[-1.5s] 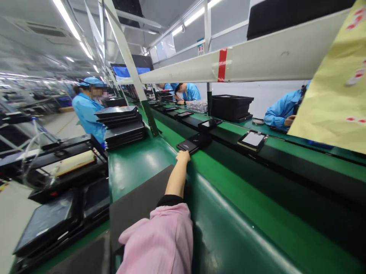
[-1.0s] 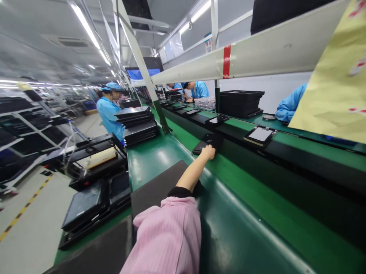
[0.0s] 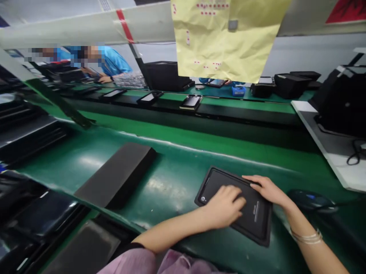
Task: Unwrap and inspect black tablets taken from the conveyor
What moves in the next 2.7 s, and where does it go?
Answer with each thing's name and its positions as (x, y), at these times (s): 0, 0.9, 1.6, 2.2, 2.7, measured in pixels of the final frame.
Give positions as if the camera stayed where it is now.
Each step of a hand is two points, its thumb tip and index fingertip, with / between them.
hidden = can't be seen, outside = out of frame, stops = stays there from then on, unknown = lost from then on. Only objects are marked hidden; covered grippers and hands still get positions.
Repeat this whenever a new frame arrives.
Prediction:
black tablet: (233, 199) (233, 184) (222, 192) stops
black shallow tray: (233, 207) (231, 195) stops
left hand: (240, 216)/(243, 202) (193, 174)/(204, 175) (202, 178)/(202, 177) (203, 178)/(205, 175) (203, 178)/(204, 172)
right hand: (251, 183)/(243, 179) (233, 192)/(235, 202) (209, 175)/(208, 173) stops

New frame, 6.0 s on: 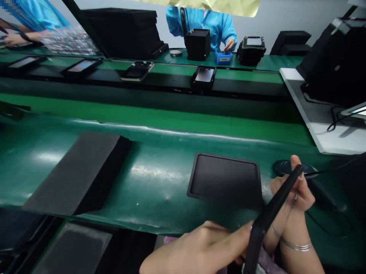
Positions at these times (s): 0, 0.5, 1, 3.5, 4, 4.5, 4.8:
black tablet: hidden (263, 229) (222, 226) hidden hidden (248, 198) (227, 179)

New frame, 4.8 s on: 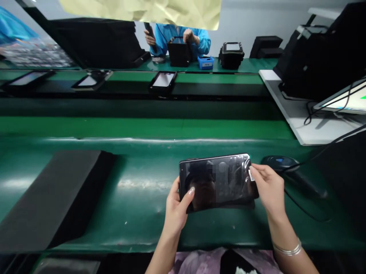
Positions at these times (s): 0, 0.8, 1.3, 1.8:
right hand: (251, 169)/(252, 165) (256, 167)/(253, 170) (252, 174)/(250, 161) (259, 186)/(261, 167)

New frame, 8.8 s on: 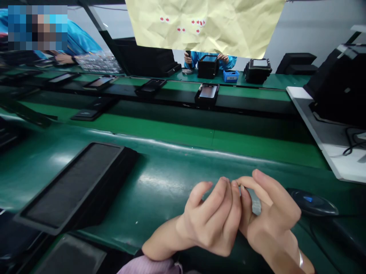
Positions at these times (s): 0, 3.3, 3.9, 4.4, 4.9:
left hand: (231, 216)/(238, 194) (225, 166)/(226, 170) (212, 149)/(210, 149) (170, 126)/(167, 125) (133, 121)/(131, 123)

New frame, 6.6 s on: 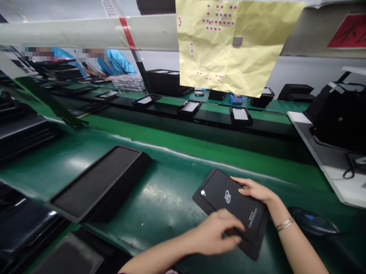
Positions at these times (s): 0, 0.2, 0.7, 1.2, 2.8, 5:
black tablet: (232, 203) (238, 208) (235, 206) (232, 201) (226, 205) (244, 232)
thin black foam pad: (230, 213) (239, 221) (234, 209) stops
left hand: (236, 243)/(242, 230) (218, 231)/(214, 193) (225, 223)/(207, 192) (202, 189)/(204, 189) (208, 193)/(207, 184) (233, 257)/(225, 216)
right hand: (236, 190)/(229, 178) (236, 188)/(230, 182) (230, 191)/(231, 185) (230, 219)/(222, 217) (228, 187)/(224, 180) (279, 213)/(279, 207)

